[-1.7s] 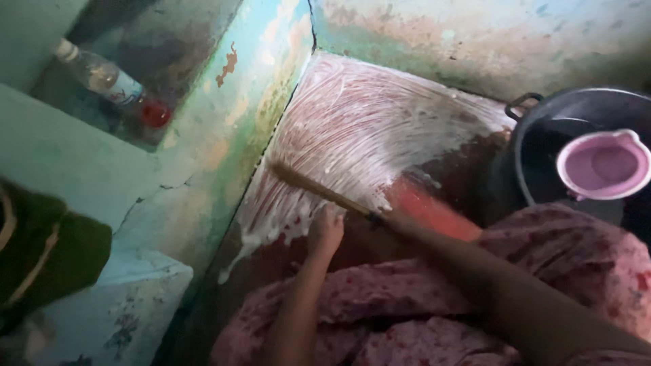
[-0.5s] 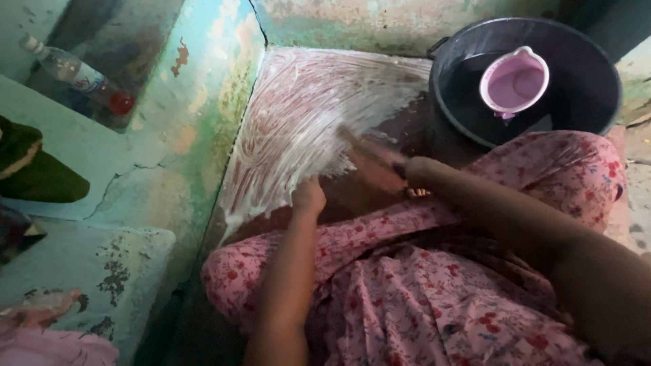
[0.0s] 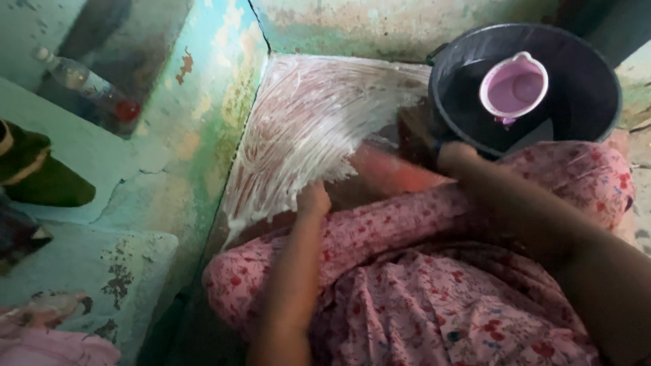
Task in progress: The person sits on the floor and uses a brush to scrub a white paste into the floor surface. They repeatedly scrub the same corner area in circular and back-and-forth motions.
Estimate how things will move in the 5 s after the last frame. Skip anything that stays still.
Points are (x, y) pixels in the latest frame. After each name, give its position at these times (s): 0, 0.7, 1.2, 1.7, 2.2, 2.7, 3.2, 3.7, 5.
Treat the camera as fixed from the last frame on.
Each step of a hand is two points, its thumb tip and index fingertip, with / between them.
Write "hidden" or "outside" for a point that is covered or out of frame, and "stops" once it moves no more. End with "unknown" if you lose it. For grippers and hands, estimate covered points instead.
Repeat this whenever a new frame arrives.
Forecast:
short stick broom with blue band: (420, 132) (416, 121) (366, 136) (328, 167) (335, 142) (380, 125) (325, 150) (335, 166) (370, 161)
left hand: (322, 193)/(319, 184) (326, 200)/(322, 190) (328, 201)/(317, 186) (323, 201)/(312, 187) (318, 205)/(307, 192) (331, 197)/(320, 186) (338, 178)/(339, 189) (315, 207)/(308, 210) (343, 199)/(338, 203)
right hand: (442, 175)/(439, 168) (448, 164)/(443, 162) (417, 156)/(409, 149) (364, 167)/(354, 159) (375, 168)/(366, 159) (405, 157)/(397, 146) (362, 170)/(344, 161) (396, 53)/(387, 44) (374, 52)/(367, 44)

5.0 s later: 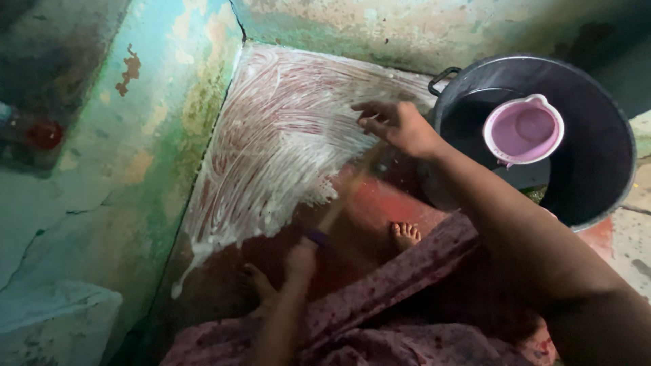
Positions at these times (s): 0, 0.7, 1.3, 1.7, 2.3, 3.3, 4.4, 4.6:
short stick broom with blue band: (344, 200) (315, 175) (329, 154) (383, 159) (348, 144) (374, 139) (235, 197) (294, 207)
left hand: (310, 244)/(305, 246) (301, 226)/(295, 226) (312, 206)/(305, 201) (344, 218)/(342, 208) (332, 193)/(329, 188) (337, 190)/(332, 189) (261, 245)/(256, 244) (284, 258)/(279, 260)
right hand: (364, 124)/(356, 107) (364, 131)/(356, 116) (318, 198)/(306, 182) (317, 201)/(313, 186) (310, 199)/(301, 183) (313, 189)/(304, 174) (349, 134)/(342, 113) (351, 133)/(345, 114)

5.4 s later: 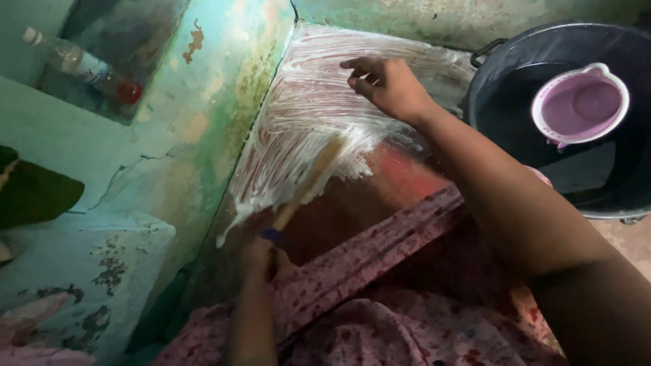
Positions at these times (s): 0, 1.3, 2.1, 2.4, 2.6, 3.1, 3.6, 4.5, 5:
short stick broom with blue band: (300, 195) (336, 195) (315, 180) (344, 182) (352, 198) (299, 202) (243, 206) (326, 209) (284, 222)
left hand: (268, 235)/(261, 232) (295, 237)/(293, 239) (302, 223)/(297, 227) (320, 228)/(317, 231) (309, 233)/(305, 235) (280, 244)/(277, 247) (244, 251)/(235, 260) (281, 250)/(274, 252) (250, 263)/(246, 268)
right hand: (352, 83)/(345, 63) (349, 96)/(342, 78) (363, 93)/(356, 74) (363, 94)/(358, 76) (358, 96)/(352, 78) (341, 103)/(333, 86) (346, 103)/(337, 85) (348, 111)/(337, 93) (347, 112)/(335, 93)

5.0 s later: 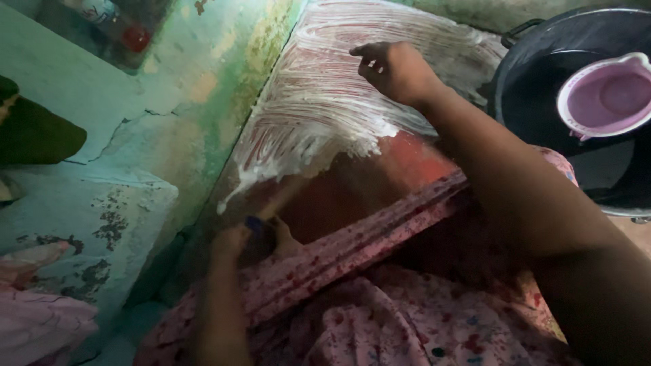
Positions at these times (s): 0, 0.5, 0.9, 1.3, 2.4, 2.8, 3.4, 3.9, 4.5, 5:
short stick broom with blue band: (287, 191) (249, 182) (278, 183) (328, 173) (321, 161) (325, 167) (285, 176) (303, 191) (290, 192) (304, 170)
left hand: (250, 228)/(246, 233) (235, 228)/(228, 233) (247, 226)/(242, 230) (288, 220)/(281, 220) (297, 210)/(294, 210) (288, 207)/(281, 204) (253, 218)/(246, 217) (244, 232)/(240, 239) (237, 233)/(229, 238) (282, 221)/(276, 217)
right hand: (363, 71)/(353, 51) (364, 72)/(355, 52) (363, 76)/(353, 57) (366, 75)/(357, 56) (382, 74)/(374, 54) (382, 75)/(373, 54) (360, 82)/(349, 65) (359, 83)/(347, 67) (357, 84)/(345, 67) (363, 98)/(352, 86)

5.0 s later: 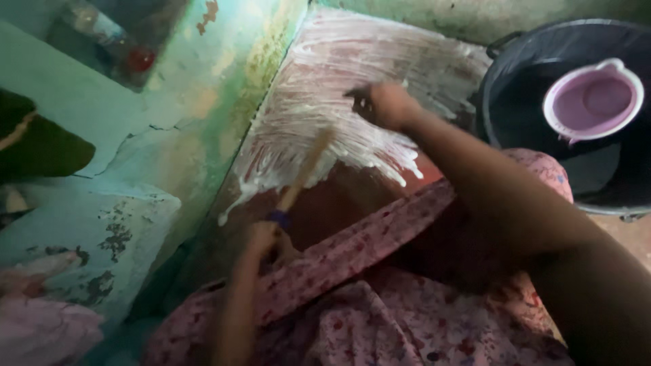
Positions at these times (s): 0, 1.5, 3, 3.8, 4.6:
short stick broom with blue band: (301, 180) (292, 151) (363, 75) (293, 47) (343, 102)
left hand: (280, 231)/(274, 227) (329, 156)/(322, 140) (319, 169)/(316, 160) (293, 180)/(294, 184) (305, 177)/(306, 176)
right hand: (359, 110)/(347, 98) (365, 182)/(369, 177) (355, 126)/(362, 118) (302, 85)/(306, 88) (363, 146)/(373, 138)

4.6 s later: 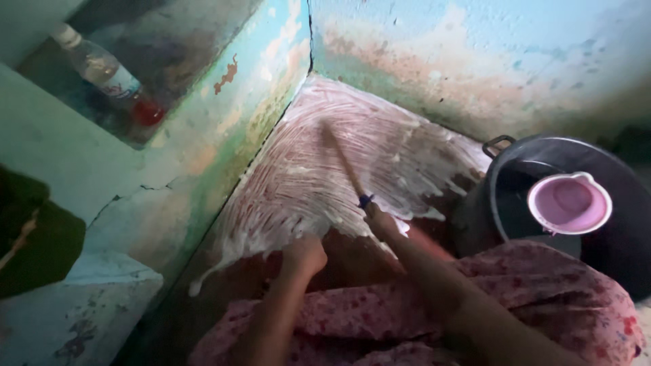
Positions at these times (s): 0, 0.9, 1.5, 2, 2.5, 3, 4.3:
short stick broom with blue band: (348, 169) (337, 232) (375, 265) (399, 260) (431, 270) (421, 266) (415, 197)
left hand: (317, 250)/(314, 247) (320, 256)/(316, 255) (329, 261)/(324, 260) (334, 269)/(331, 265) (333, 284)/(328, 280) (326, 278)/(322, 274) (318, 272)/(312, 267)
right hand: (365, 214)/(373, 206) (399, 264)/(399, 250) (430, 284)/(416, 268) (463, 272)/(460, 269) (507, 282)/(511, 282) (489, 271)/(490, 275) (421, 243)/(420, 235)

